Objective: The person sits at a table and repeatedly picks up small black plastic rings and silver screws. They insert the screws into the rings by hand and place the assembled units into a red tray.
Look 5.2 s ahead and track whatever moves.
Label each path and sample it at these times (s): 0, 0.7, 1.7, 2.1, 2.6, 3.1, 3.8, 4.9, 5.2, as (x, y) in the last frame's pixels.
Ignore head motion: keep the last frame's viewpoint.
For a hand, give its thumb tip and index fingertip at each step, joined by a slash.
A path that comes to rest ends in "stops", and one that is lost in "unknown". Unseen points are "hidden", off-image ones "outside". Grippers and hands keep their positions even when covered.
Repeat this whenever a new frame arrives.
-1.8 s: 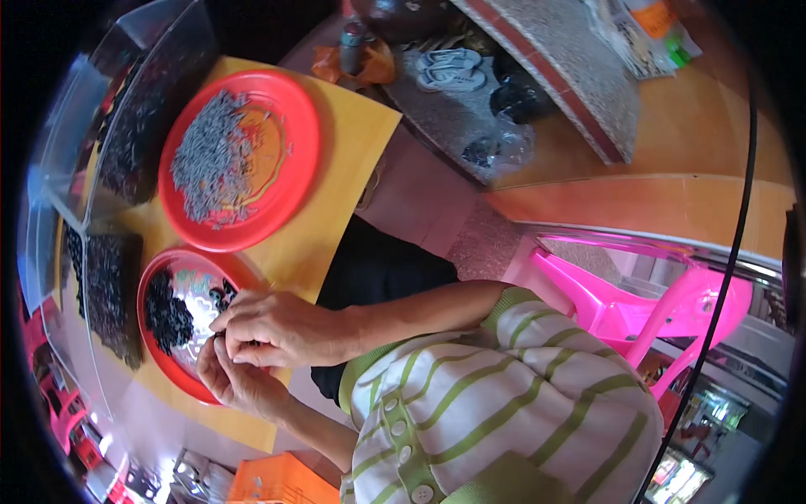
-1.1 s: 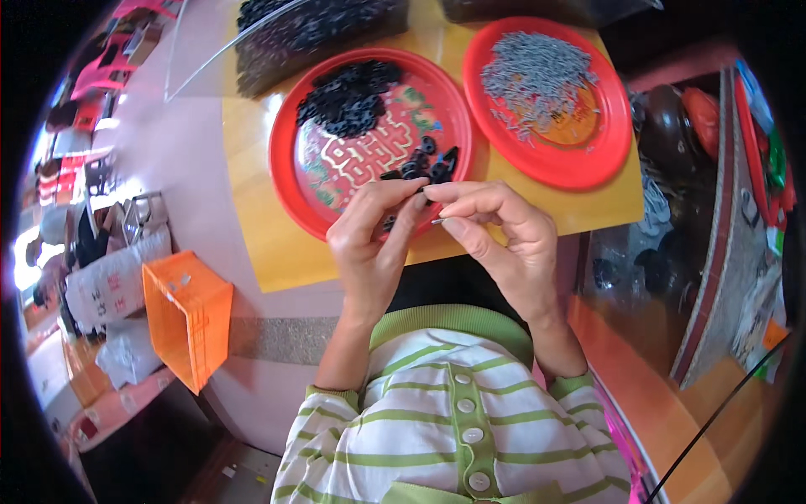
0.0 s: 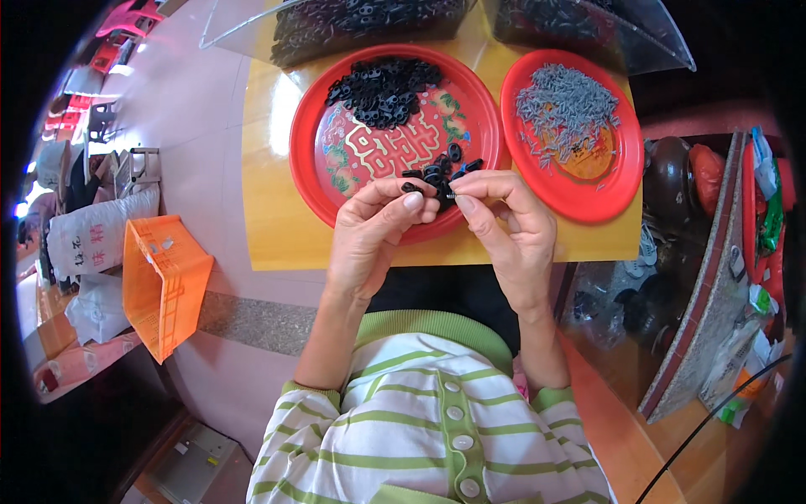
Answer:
black plastic ring: (412, 189) (429, 202) (437, 201) (436, 205) (410, 198) (415, 202) (434, 181) (436, 178) (437, 167)
black plastic ring: hidden hidden hidden hidden (451, 155) (457, 157) (468, 160) (464, 159) (480, 155)
small silver screw: (451, 197) (439, 206) (445, 205) (444, 207) (434, 205) (423, 203) (446, 183) (450, 180) (448, 169)
left hand: (408, 197)/(416, 185) (422, 209)/(433, 201) (431, 207)/(439, 200) (431, 209)/(442, 203) (404, 204)/(416, 198) (407, 207)/(417, 201) (428, 184)/(443, 173) (433, 182)/(446, 174) (434, 170)/(445, 163)
right hand: (468, 201)/(468, 193) (456, 203)/(454, 198) (460, 203)/(462, 193) (452, 212)/(454, 200) (463, 161)/(462, 151) (465, 151)/(463, 141) (477, 173)/(480, 157) (467, 174)/(466, 150) (490, 161)/(485, 140)

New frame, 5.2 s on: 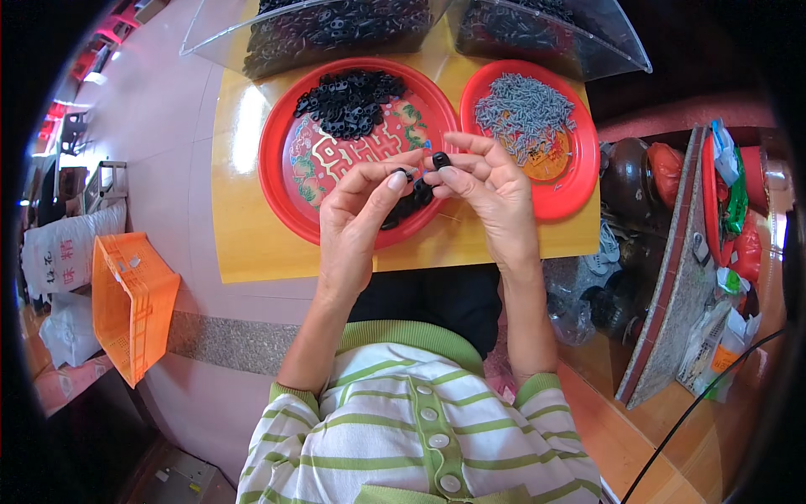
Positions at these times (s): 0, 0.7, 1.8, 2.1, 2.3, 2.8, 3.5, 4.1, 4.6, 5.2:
black plastic ring: (401, 173) (406, 174) (404, 171) (404, 172) (406, 175) (414, 175) (413, 175) (421, 186) (419, 189) (410, 187)
black plastic ring: (441, 160) (428, 162) (418, 165) (416, 167) (417, 169) (422, 170) (423, 178) (429, 183) (426, 185) (429, 171)
left hand: (398, 175)/(408, 168) (402, 179)/(408, 173) (399, 179)/(409, 170) (398, 180)/(407, 171) (399, 181)/(409, 173) (408, 183)/(418, 172) (395, 175)/(418, 178) (409, 196)/(411, 188) (411, 198)/(414, 191) (405, 189)/(408, 186)
right hand: (450, 166)/(445, 146) (446, 168)/(439, 151) (436, 174)/(432, 158) (435, 177)/(429, 162) (436, 179)/(430, 163) (439, 181)/(432, 168) (416, 200)/(432, 170) (437, 191)/(431, 174) (436, 186)/(430, 184) (447, 169)/(434, 161)

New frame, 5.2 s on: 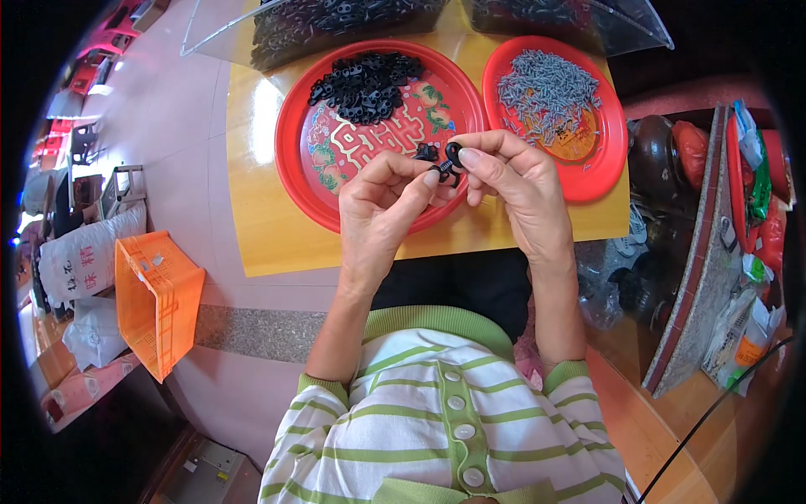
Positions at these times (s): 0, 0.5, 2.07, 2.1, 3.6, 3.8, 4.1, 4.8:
black plastic ring: (436, 171) (434, 169) (441, 179) (441, 178) (451, 198) (450, 201) hidden hidden
black plastic ring: (455, 154) (451, 153) (450, 180) (450, 179) (457, 196) (457, 201) (502, 86) hidden
left hand: (430, 174)/(433, 170) (428, 173)/(431, 172) (429, 181)/(436, 188) (428, 181)/(435, 189) (437, 203)/(443, 181) (436, 208)/(439, 189) (379, 155)/(379, 122) (429, 161)/(425, 146)
right hand: (473, 151)/(459, 143) (469, 155)/(456, 145) (454, 199)/(458, 170) (455, 199)/(458, 171) (450, 217)/(463, 190) (447, 218)/(459, 196) (504, 97)/(502, 75) (551, 132)/(553, 125)

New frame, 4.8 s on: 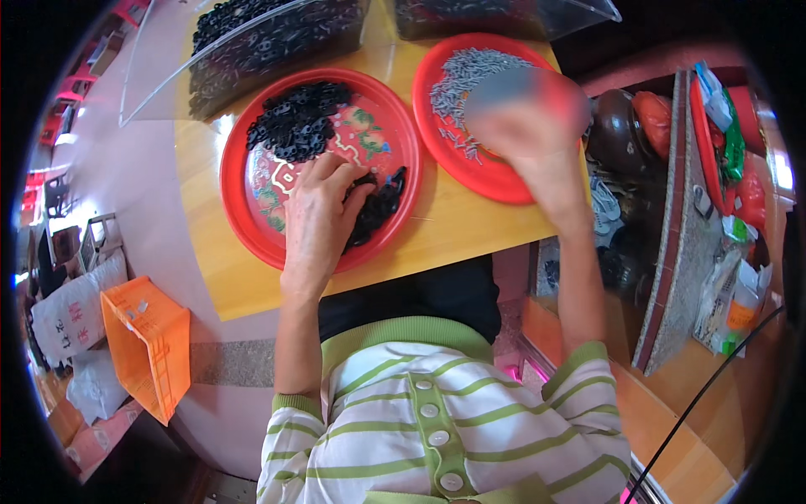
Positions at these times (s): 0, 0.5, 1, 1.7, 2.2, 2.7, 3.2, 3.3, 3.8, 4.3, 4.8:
black plastic ring: (366, 180) (363, 186) (380, 199) (381, 202) (380, 199) (377, 201) (376, 244) (379, 246) (356, 246) (350, 238) (368, 231)
small silver screw: hidden hidden (467, 171) (393, 203) (386, 206) (387, 205) (388, 247) (390, 251) hidden hidden hidden
black plastic ring: hidden hidden hidden hidden hidden hidden hidden hidden (357, 193) (362, 189) (402, 204)
left hand: (367, 187)/(361, 173) (361, 192)/(355, 185) (373, 208)/(378, 190) (371, 207)/(385, 196) (377, 204)/(389, 195) (369, 207)/(380, 198) (375, 252)/(383, 241) (377, 256)/(385, 245) (355, 254)/(360, 246) (352, 244)/(356, 236) (368, 237)/(374, 229)
right hand: (488, 136)/(490, 127) (484, 163)/(491, 159) (474, 176)/(479, 168) (410, 200)/(406, 191) (402, 204)/(401, 194) (403, 203)/(399, 192) (399, 247)/(402, 238) (399, 250)/(403, 242) (370, 193)/(360, 184) (377, 199)/(368, 187) (412, 216)/(405, 181)

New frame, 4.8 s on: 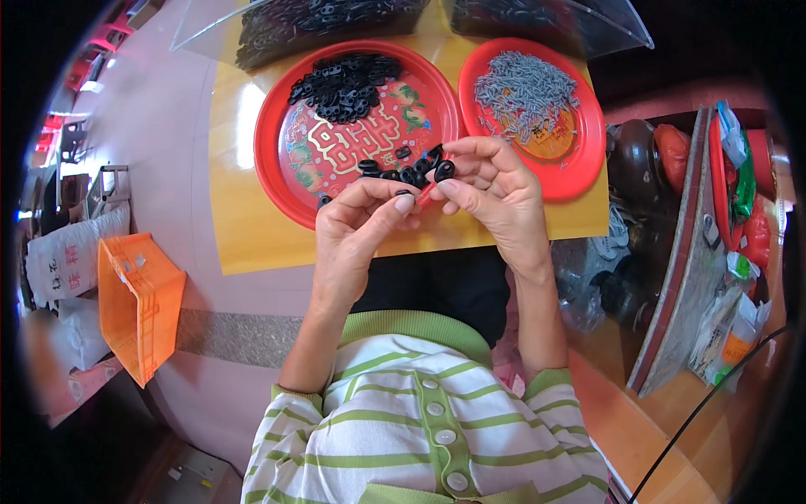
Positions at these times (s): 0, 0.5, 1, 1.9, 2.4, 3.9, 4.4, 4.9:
black plastic ring: (403, 194) (416, 184) (408, 178) (415, 180) (420, 178) (433, 185) hidden hidden
left hand: (403, 199)/(409, 194) (414, 191)/(419, 181) (407, 186)/(412, 176) (410, 188)/(417, 176) (413, 187)/(421, 171) (424, 197)/(422, 176) (392, 155)/(389, 142) (405, 160)/(399, 151)
right hand: (451, 184)/(448, 151) (459, 187)/(452, 160) (453, 190)/(446, 161) (451, 188)/(444, 163) (449, 184)/(439, 162) (438, 198)/(436, 182) outside (541, 153)/(545, 149)

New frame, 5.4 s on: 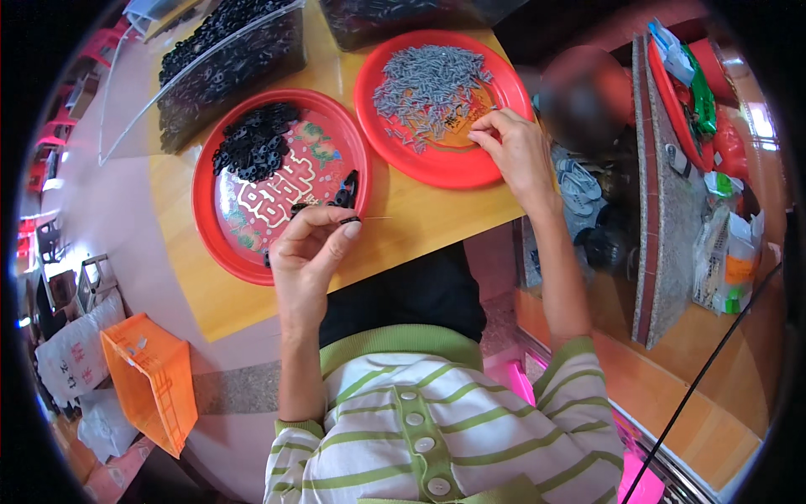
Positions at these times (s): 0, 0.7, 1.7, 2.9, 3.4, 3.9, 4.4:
black plastic ring: (350, 220) (333, 226) (320, 214) (301, 260) (294, 258) (285, 209) (295, 208)
small silver screw: hidden (401, 165) (327, 216) hidden hidden hidden hidden
black plastic ring: hidden hidden hidden (296, 208) (298, 197) (302, 187) (306, 195)
left hand: (352, 227)/(348, 214) (326, 232)/(341, 214) (316, 222)/(327, 214) (303, 266)/(306, 256) (294, 263)/(300, 256) (284, 216)/(292, 209) (296, 214)/(302, 207)
right hand: (480, 134)/(485, 131) (414, 170)/(409, 162) (338, 212)/(331, 202) (312, 204)/(304, 193) (308, 199)/(301, 186) (317, 183)/(307, 172) (324, 191)/(310, 178)

